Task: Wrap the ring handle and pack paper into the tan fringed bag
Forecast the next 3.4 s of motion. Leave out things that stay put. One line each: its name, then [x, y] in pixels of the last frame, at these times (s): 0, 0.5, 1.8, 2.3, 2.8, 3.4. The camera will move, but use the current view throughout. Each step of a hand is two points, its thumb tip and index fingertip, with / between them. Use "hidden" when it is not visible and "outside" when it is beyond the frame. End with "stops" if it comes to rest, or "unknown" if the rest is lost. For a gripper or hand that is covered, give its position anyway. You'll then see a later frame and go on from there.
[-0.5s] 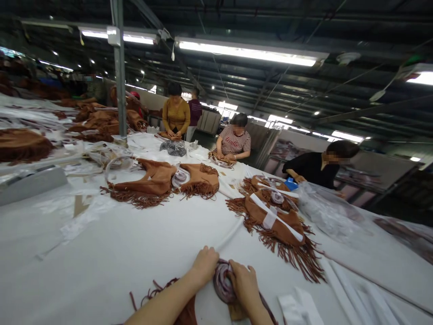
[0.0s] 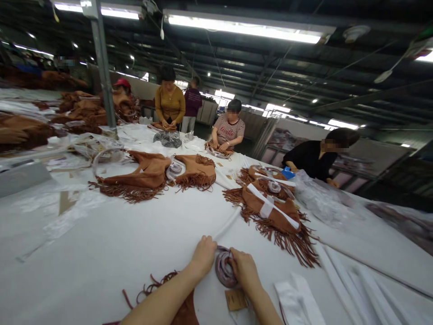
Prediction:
tan fringed bag with ring handle: [189, 311] outside [198, 272] outside outside outside
left hand: [209, 248]/[215, 251] [209, 247]/[214, 249] [216, 243]/[215, 241] outside/[118, 314] outside outside
right hand: [231, 257]/[229, 257] [234, 254]/[231, 245] unknown

